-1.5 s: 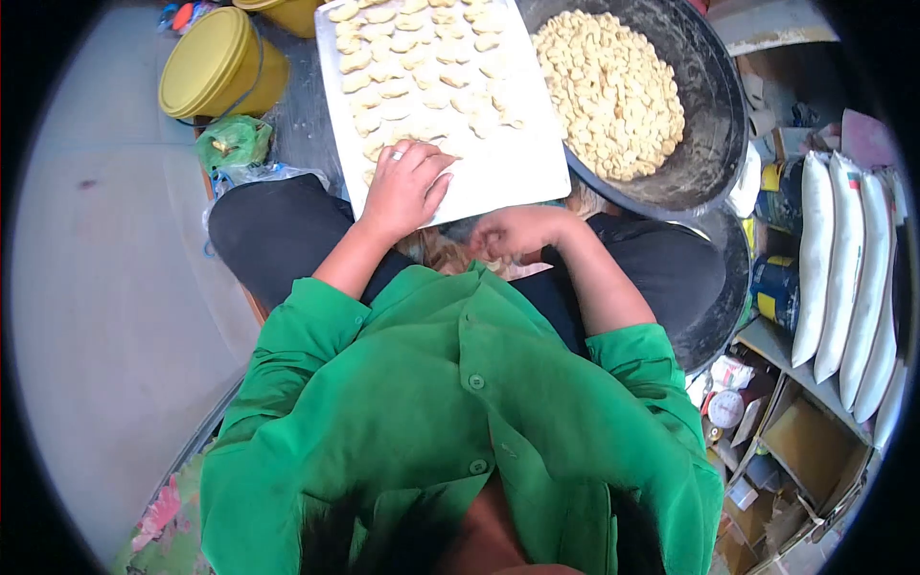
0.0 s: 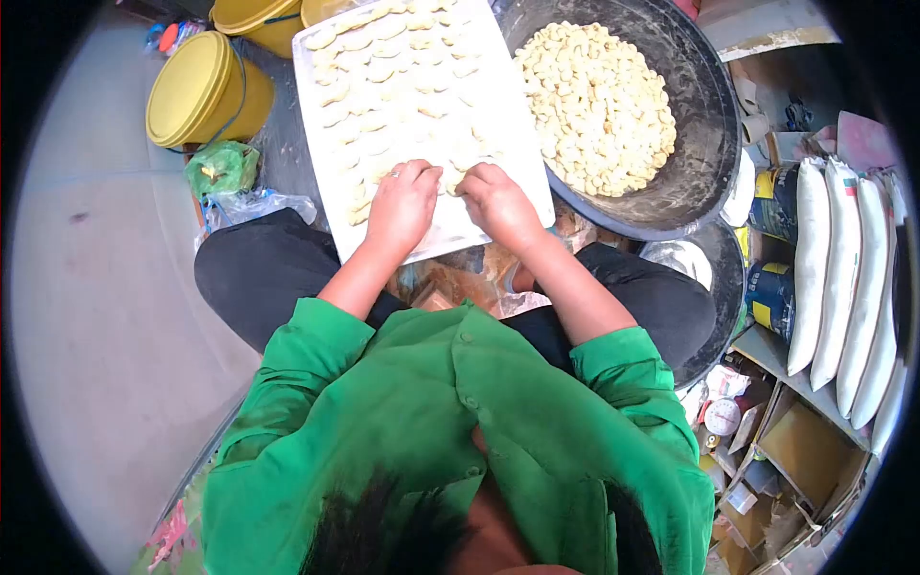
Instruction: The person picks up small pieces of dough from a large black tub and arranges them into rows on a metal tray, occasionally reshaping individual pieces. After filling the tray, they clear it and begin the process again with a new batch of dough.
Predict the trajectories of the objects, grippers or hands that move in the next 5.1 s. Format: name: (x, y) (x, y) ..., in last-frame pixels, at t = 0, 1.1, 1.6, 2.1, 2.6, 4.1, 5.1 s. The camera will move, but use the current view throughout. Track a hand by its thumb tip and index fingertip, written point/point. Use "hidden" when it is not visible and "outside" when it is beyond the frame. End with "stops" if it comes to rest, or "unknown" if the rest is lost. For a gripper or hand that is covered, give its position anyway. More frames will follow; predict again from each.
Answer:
handful of pale dough pieces: hidden hidden hidden hidden hidden (564, 46) (603, 116)
left hand: (434, 187)/(437, 171) (424, 190)/(426, 171) (430, 168)/(428, 152) (375, 123)/(368, 93) (405, 134)/(399, 100) (471, 175)/(475, 137) (446, 138)/(462, 121)
right hand: (470, 199)/(462, 191) (480, 178)/(483, 158) (465, 191)/(460, 173) (377, 119)/(371, 85) (491, 113)/(478, 90) (546, 40)/(559, 31) (603, 124)/(600, 96)

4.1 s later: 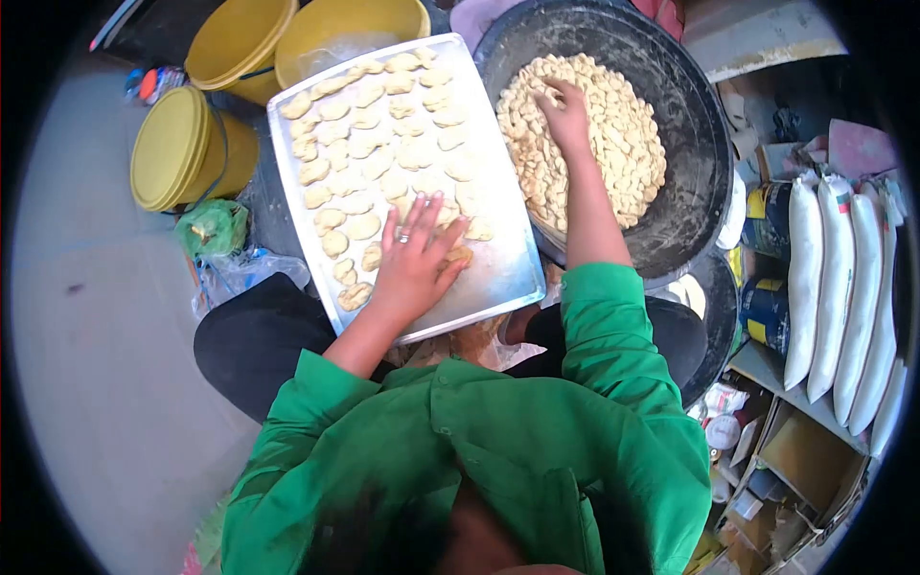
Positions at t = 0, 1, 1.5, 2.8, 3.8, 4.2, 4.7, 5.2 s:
handful of pale dough pieces: (552, 98) (594, 187) (444, 348) (339, 350) (415, 337) hidden hidden hidden
small pale dough piece: hidden hidden hidden hidden hidden (480, 422) (495, 420) (470, 440)
left hand: (461, 262)/(463, 223) (433, 249)/(448, 220) (437, 324)/(449, 321) (324, 332)/(338, 330) (409, 344)/(393, 289) (469, 295)/(479, 270) (465, 303)/(465, 290) (411, 284)/(378, 240)
right hand: (532, 93)/(546, 81) (594, 198)/(591, 164) (483, 325)/(479, 318) (366, 327)/(364, 316) (440, 344)/(423, 320) (515, 289)/(506, 272) (499, 291)/(497, 276) (424, 277)/(426, 227)

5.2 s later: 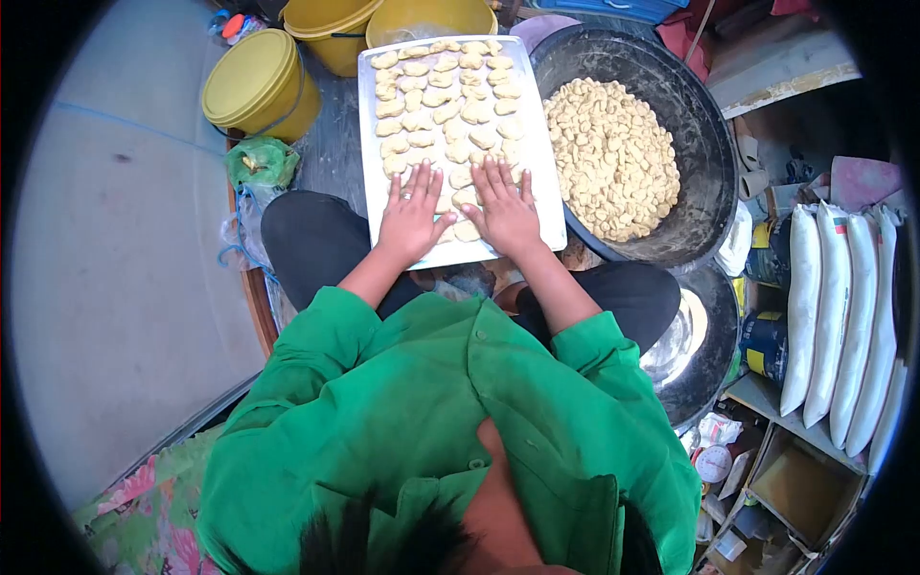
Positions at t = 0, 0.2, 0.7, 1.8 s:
small pale dough piece: (519, 222) (510, 220) (487, 217) (487, 217)
left hand: (452, 210)/(433, 168) (446, 214)/(433, 170) (420, 199)/(391, 162) (480, 144)/(481, 138)
right hand: (465, 205)/(476, 162) (469, 208)/(481, 166) (489, 196)/(513, 159) (519, 152)/(515, 145)

